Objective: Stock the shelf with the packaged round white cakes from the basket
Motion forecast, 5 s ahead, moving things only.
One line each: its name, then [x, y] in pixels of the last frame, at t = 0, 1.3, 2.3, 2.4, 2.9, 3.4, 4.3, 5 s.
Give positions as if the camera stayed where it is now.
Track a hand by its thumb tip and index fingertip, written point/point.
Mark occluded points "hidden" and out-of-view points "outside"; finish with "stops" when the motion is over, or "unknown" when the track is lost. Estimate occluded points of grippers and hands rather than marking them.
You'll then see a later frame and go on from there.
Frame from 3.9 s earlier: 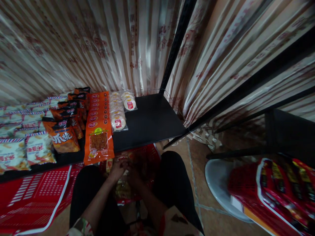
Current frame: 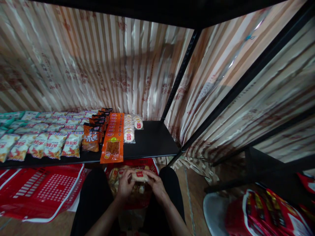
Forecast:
packaged round white cake: [139, 176] [144, 179] [143, 153] [143, 151] [145, 142] [144, 137] [140, 130] [140, 129]
left hand: [134, 178]/[136, 175] [139, 180]/[139, 175] [137, 153]/[139, 151] [137, 150]/[139, 149] [140, 142]/[142, 140] [140, 138]/[141, 136] [143, 137]/[142, 131] [143, 137]/[142, 132]
right hand: [145, 178]/[143, 173] [148, 174]/[146, 169] [148, 150]/[145, 149] [147, 147]/[145, 147] [149, 139]/[147, 139] [148, 133]/[147, 134] [145, 127]/[144, 128] [145, 127]/[144, 127]

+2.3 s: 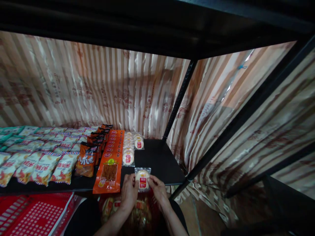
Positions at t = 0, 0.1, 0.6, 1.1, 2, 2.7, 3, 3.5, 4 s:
packaged round white cake: [143, 180] [143, 177] [145, 165] [144, 158] [140, 149] stops
left hand: [136, 181]/[138, 179] [136, 177]/[138, 175] [139, 166]/[142, 164] [139, 161]/[140, 157] [143, 159]/[142, 152] stops
right hand: [148, 178]/[145, 176] [148, 174]/[145, 173] [149, 162]/[148, 162] [148, 155]/[147, 156] [145, 147]/[144, 148] stops

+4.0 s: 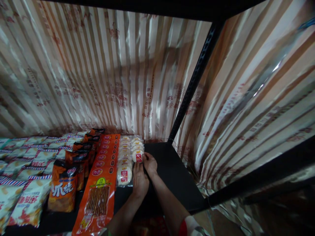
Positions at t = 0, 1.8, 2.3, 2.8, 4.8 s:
right hand: [144, 155]/[144, 153] [121, 233]/[115, 234] [123, 235]/[115, 231] [128, 235]/[121, 229] outside

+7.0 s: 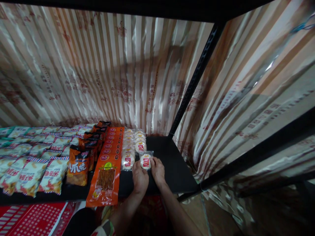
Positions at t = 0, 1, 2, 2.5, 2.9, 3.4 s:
packaged round white cake: [146, 161] [142, 153] stops
left hand: [141, 170]/[141, 161] [141, 167]/[141, 156] [141, 166]/[141, 155] [141, 167]/[142, 154] [142, 167]/[143, 155] [143, 174]/[146, 170]
right hand: [152, 158]/[150, 159] [148, 151]/[146, 151] [146, 152]/[146, 149] [145, 152]/[145, 149] [145, 152]/[146, 149] [147, 162]/[146, 159]

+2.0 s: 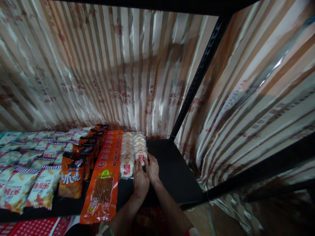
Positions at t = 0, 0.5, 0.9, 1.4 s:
left hand: [141, 173]/[141, 161] [141, 174]/[142, 160] [143, 174]/[143, 160] [143, 183]/[147, 178]
right hand: [146, 158]/[146, 153] [146, 158]/[146, 154] [146, 158]/[147, 154] [148, 169]/[146, 165]

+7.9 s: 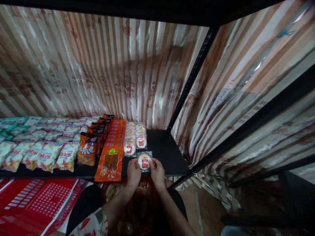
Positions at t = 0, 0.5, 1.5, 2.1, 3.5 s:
packaged round white cake: [144, 161] [145, 157] [144, 148] stops
left hand: [136, 163]/[139, 160] [137, 162]/[140, 157] [139, 153]/[139, 148] [139, 151]/[139, 147] [140, 156]/[141, 148]
right hand: [151, 161]/[150, 161] [151, 157]/[150, 156] [149, 148]/[149, 148] [149, 146]/[149, 146] [146, 146]/[146, 145]

